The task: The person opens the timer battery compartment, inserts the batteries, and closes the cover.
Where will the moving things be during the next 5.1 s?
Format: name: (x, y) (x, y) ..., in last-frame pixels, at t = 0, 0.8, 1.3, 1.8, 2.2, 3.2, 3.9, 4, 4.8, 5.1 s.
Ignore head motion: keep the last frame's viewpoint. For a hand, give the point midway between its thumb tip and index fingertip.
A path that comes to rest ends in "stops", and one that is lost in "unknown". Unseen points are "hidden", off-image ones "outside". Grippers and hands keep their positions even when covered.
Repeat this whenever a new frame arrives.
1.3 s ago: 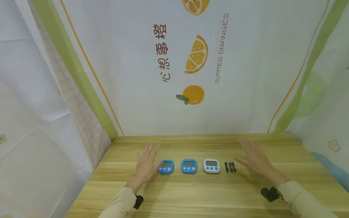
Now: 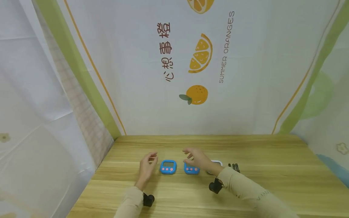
blue digital timer: (168, 167) (169, 167) (168, 166) (168, 166) (169, 162) (193, 148) (201, 149) (201, 149) (201, 145) (200, 146)
left hand: (155, 155) (162, 162) (162, 166) (161, 168) (163, 164) (184, 148) (191, 149) (191, 150) (191, 148) (190, 147)
right hand: (180, 157) (170, 163) (169, 166) (168, 166) (170, 162) (195, 148) (205, 150) (205, 149) stops

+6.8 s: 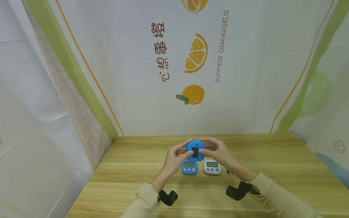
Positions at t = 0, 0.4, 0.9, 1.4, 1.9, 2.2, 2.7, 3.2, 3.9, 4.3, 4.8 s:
blue digital timer: (195, 151) (195, 152) (194, 154) (194, 154) (194, 156) (192, 156) (191, 155) (192, 157) stops
blue battery cover: (201, 151) (202, 152) (202, 154) (203, 155) (205, 156) (209, 154) (210, 176) (209, 192) stops
right hand: (197, 146) (196, 147) (196, 149) (199, 151) (201, 152) (205, 151) (206, 172) (204, 187) (203, 189) (204, 188) (214, 170)

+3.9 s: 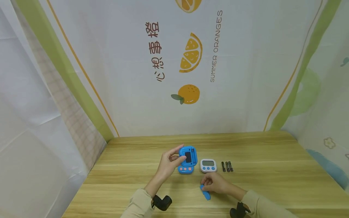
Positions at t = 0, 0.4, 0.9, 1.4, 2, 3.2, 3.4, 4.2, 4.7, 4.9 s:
black AAA battery: (231, 166) (231, 166) (231, 166) (231, 166) (231, 166) (232, 166) (232, 165) (222, 156) (208, 155) (205, 156)
right hand: (199, 188) (200, 187) (210, 169) (225, 158) (228, 165) (229, 168) (229, 167) (219, 156) (205, 156) (201, 156)

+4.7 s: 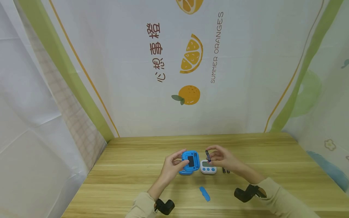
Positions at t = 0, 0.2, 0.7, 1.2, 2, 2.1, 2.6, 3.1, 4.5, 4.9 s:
black AAA battery: (208, 156) (205, 156) (200, 159) (197, 159) (197, 160) (197, 160) (199, 162) stops
right hand: (205, 157) (201, 157) (196, 160) (193, 160) (195, 164) (195, 163) (194, 162) (194, 161) (202, 185) (201, 192)

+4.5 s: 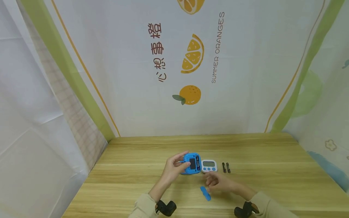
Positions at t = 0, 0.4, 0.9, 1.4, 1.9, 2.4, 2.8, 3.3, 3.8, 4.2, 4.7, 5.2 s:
blue battery cover: (206, 193) (205, 193) (208, 192) (211, 185) (207, 167) (202, 166) (201, 165) (201, 167) (201, 167) (201, 167) (199, 167) (191, 160)
left hand: (186, 157) (187, 158) (188, 159) (187, 159) (187, 159) (188, 160) (188, 160) (189, 161) (189, 162) (189, 162) (187, 161) (182, 165)
right hand: (203, 185) (202, 192) (204, 192) (205, 181) (204, 162) (198, 160) (197, 160) (197, 164) (197, 166) (197, 165) (197, 167) (194, 165)

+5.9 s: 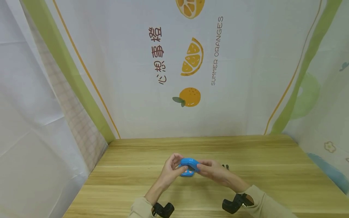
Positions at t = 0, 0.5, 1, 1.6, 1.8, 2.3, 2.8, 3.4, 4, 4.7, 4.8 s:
blue digital timer: (190, 165) (190, 160) (191, 161) (183, 163) (175, 160) (164, 163) (162, 168) stops
blue digital timer: (187, 173) (187, 173) (187, 173) (187, 173) (187, 173) (187, 173) (187, 173) (187, 173) (187, 173) (187, 167) (187, 165)
left hand: (183, 163) (181, 160) (182, 161) (175, 163) (167, 161) (156, 163) (157, 168) (156, 167) (176, 164) (179, 169) (179, 168)
right hand: (192, 165) (193, 160) (192, 160) (186, 161) (178, 160) (165, 164) (164, 168) (170, 163) (188, 164) (187, 169) (187, 167)

